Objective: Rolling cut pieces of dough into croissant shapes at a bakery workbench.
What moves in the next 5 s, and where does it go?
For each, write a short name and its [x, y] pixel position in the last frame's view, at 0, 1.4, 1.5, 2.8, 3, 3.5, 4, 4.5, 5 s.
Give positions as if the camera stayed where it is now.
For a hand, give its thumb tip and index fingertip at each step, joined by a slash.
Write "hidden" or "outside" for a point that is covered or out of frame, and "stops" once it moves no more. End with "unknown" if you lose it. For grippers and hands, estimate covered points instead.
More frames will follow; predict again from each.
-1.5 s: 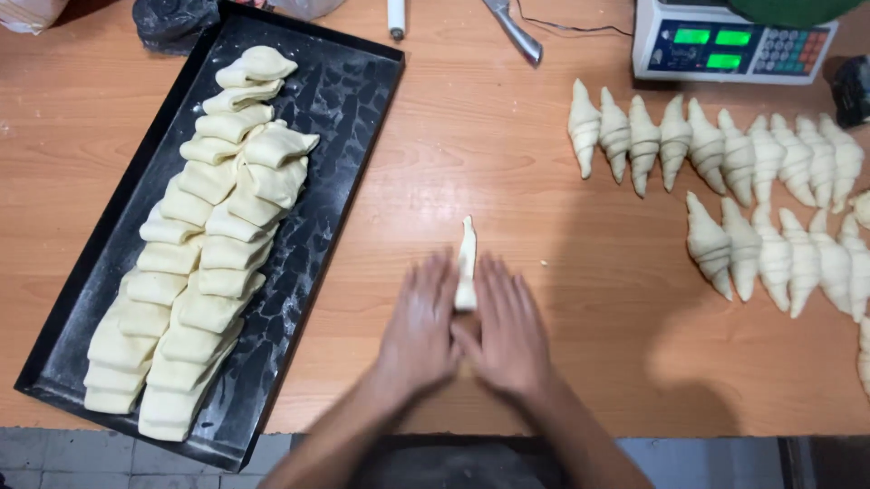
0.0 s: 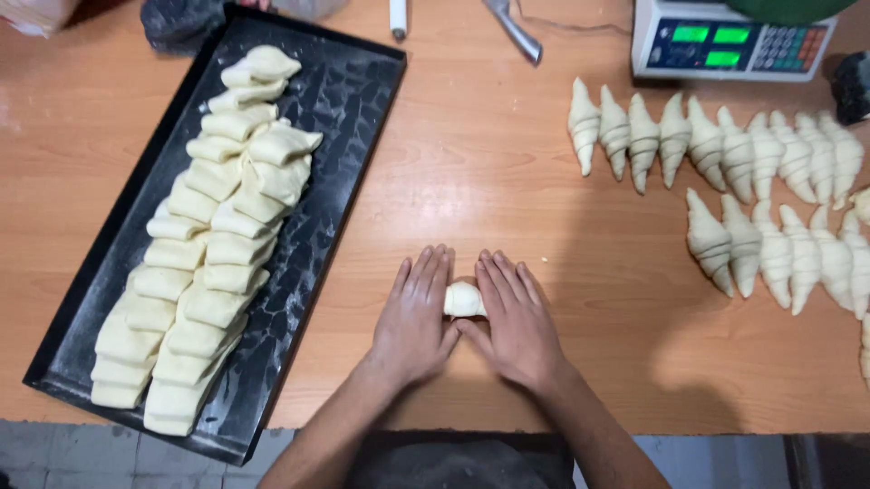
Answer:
croissant dough piece: [464, 299] [526, 300] [592, 245] [672, 255] stops
croissant dough piece: [283, 143] [283, 143] [283, 143] [225, 143] [309, 234] [419, 303] [451, 318] [380, 287] [448, 352]
left hand: [463, 324]/[445, 255] [523, 272]/[485, 229] [459, 238]/[439, 217] [360, 197]/[385, 185] [296, 236]/[363, 202] [398, 278]/[434, 277] [467, 302]/[476, 295] [309, 206]/[296, 226] [434, 362]/[446, 290]
right hand: [460, 324]/[480, 264] [537, 267]/[521, 249] [575, 248]/[590, 233] [338, 123]/[349, 77] [399, 196]/[408, 160] [480, 282]/[470, 271] [469, 321]/[456, 297] [530, 354]/[524, 360] [453, 362]/[478, 309]

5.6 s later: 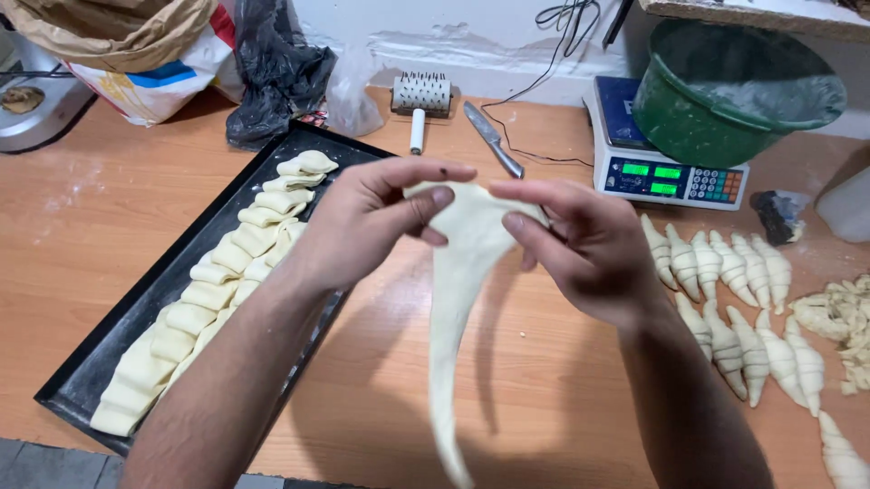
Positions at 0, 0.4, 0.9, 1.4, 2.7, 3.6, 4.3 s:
croissant dough piece: [465, 251] [459, 244] [447, 277] [440, 309] [441, 339] [439, 347] [442, 341]
left hand: [452, 200]/[472, 173] [442, 279]/[460, 268] [449, 351]/[438, 301] [419, 371]/[427, 338] [432, 360]/[433, 335] [428, 394]/[425, 351] [433, 375]/[431, 327]
right hand: [515, 227]/[500, 194] [493, 287]/[485, 265] [445, 352]/[455, 303] [449, 375]/[444, 349] [445, 357]/[450, 330] [443, 380]/[454, 339] [439, 379]/[455, 329]

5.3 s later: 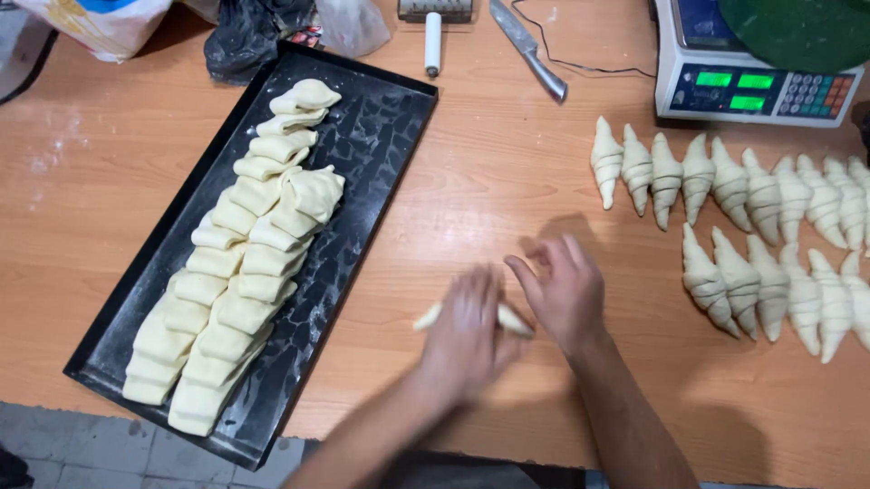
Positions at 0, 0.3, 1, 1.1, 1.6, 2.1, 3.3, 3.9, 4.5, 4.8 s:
croissant dough piece: [489, 315] [486, 266] [640, 269] [667, 270] stops
croissant dough piece: [314, 192] [314, 192] [314, 192] [314, 192] [315, 180] [352, 193] [472, 353] [409, 314] [466, 367] [498, 392]
left hand: [529, 341]/[492, 274] [498, 270]/[482, 233] [424, 266]/[419, 258] [421, 263]/[416, 256] [424, 272]/[418, 257] [343, 246]/[388, 230] [485, 320]/[476, 313] [372, 262]/[344, 268] [441, 411]/[465, 313] [491, 396]/[473, 336]
right hand: [507, 262]/[525, 253] [528, 359]/[518, 352] [576, 256]/[607, 215] [494, 240]/[500, 204] [316, 185]/[336, 163] [361, 166]/[366, 142] [471, 338]/[460, 335] [528, 368]/[529, 383] [459, 392]/[476, 336] [540, 390]/[569, 329]

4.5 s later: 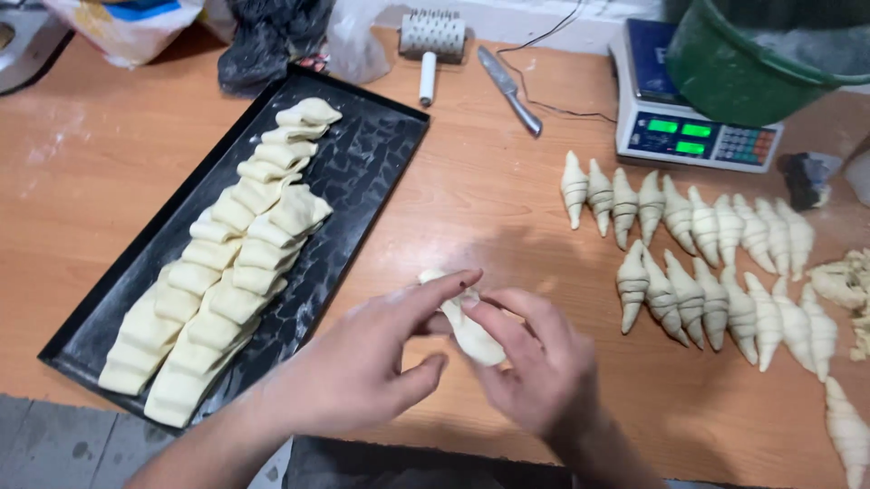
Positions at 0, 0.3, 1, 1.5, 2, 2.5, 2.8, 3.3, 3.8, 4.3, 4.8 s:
croissant dough piece: [470, 326] [506, 333] [460, 240] [458, 253] [460, 268] [458, 314] [459, 285] [457, 314] [457, 291] [459, 291] [460, 316]
left hand: [447, 359]/[476, 276] [504, 325]/[492, 276] [451, 282]/[466, 273] [451, 299]/[447, 240] [448, 360]/[450, 314] [446, 343]/[451, 319] [452, 342]/[451, 285] [438, 356]/[443, 321] [448, 311]/[446, 270] [456, 330]/[446, 269] [444, 344]/[449, 311]
right hand: [459, 354]/[482, 298] [541, 330]/[572, 271] [493, 284]/[486, 269] [452, 291]/[478, 242] [436, 371]/[458, 314] [462, 348]/[465, 318] [448, 332]/[471, 278] [469, 350]/[471, 314] [452, 322]/[466, 279] [445, 324]/[477, 269] [467, 334]/[471, 316]

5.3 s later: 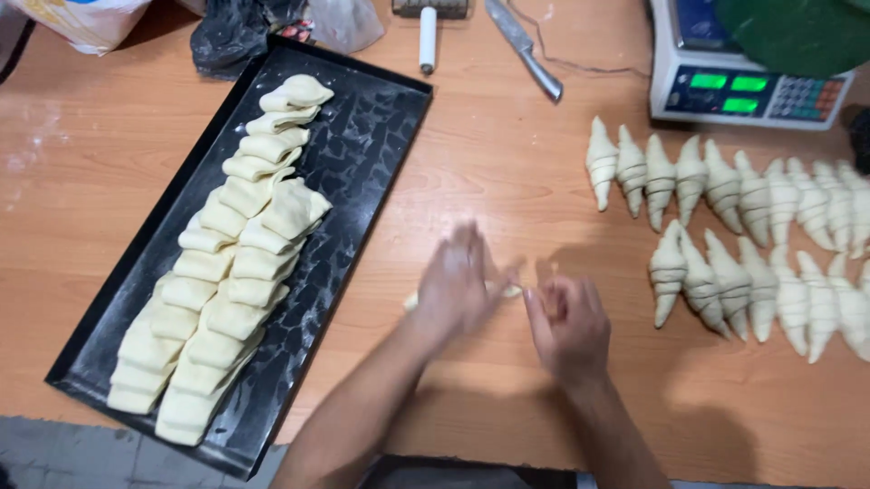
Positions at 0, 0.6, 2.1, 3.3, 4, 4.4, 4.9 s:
croissant dough piece: [500, 291] [548, 316] hidden [636, 271] stops
croissant dough piece: [294, 209] [294, 209] [294, 209] [428, 339] [482, 366] [469, 370] [399, 313]
left hand: [506, 281]/[496, 234] [555, 278]/[525, 259] [437, 243]/[439, 240] [396, 302]/[453, 310] [484, 364]/[496, 343] [467, 322]/[452, 331] [319, 226]/[338, 259]
right hand: [528, 293]/[548, 294] [548, 285]/[550, 268] [331, 159]/[339, 158] [428, 317]/[423, 300] [517, 368]/[511, 324] [466, 373]/[460, 374] [589, 373]/[583, 390]

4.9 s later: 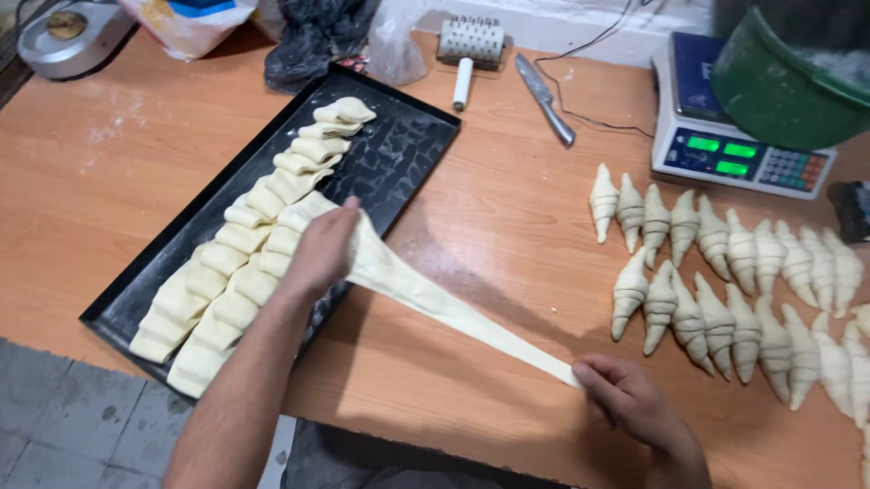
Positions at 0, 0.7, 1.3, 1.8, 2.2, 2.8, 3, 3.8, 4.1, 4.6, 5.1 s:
croissant dough piece: [415, 289] [529, 331] [542, 204] [484, 276] [476, 299] [483, 289] [477, 319] [474, 337] [471, 311] [478, 336] [475, 311]
left hand: [354, 204]/[366, 237] [496, 338]/[487, 300] [501, 199]/[516, 187] [470, 372]/[467, 322] [457, 334]/[467, 316] [475, 310]/[475, 258] [456, 339]/[469, 323] [460, 352]/[466, 324] [468, 337]/[460, 284] [457, 353]/[464, 321] [467, 327]/[467, 292]
right hand: [580, 372]/[574, 389] [545, 342]/[555, 297] [584, 215]/[577, 194] [462, 369]/[487, 316] [479, 340]/[486, 314] [474, 311]/[503, 264] [481, 350]/[485, 322] [480, 361]/[484, 332] [454, 348]/[482, 296] [485, 362]/[494, 327] [473, 334]/[490, 299]

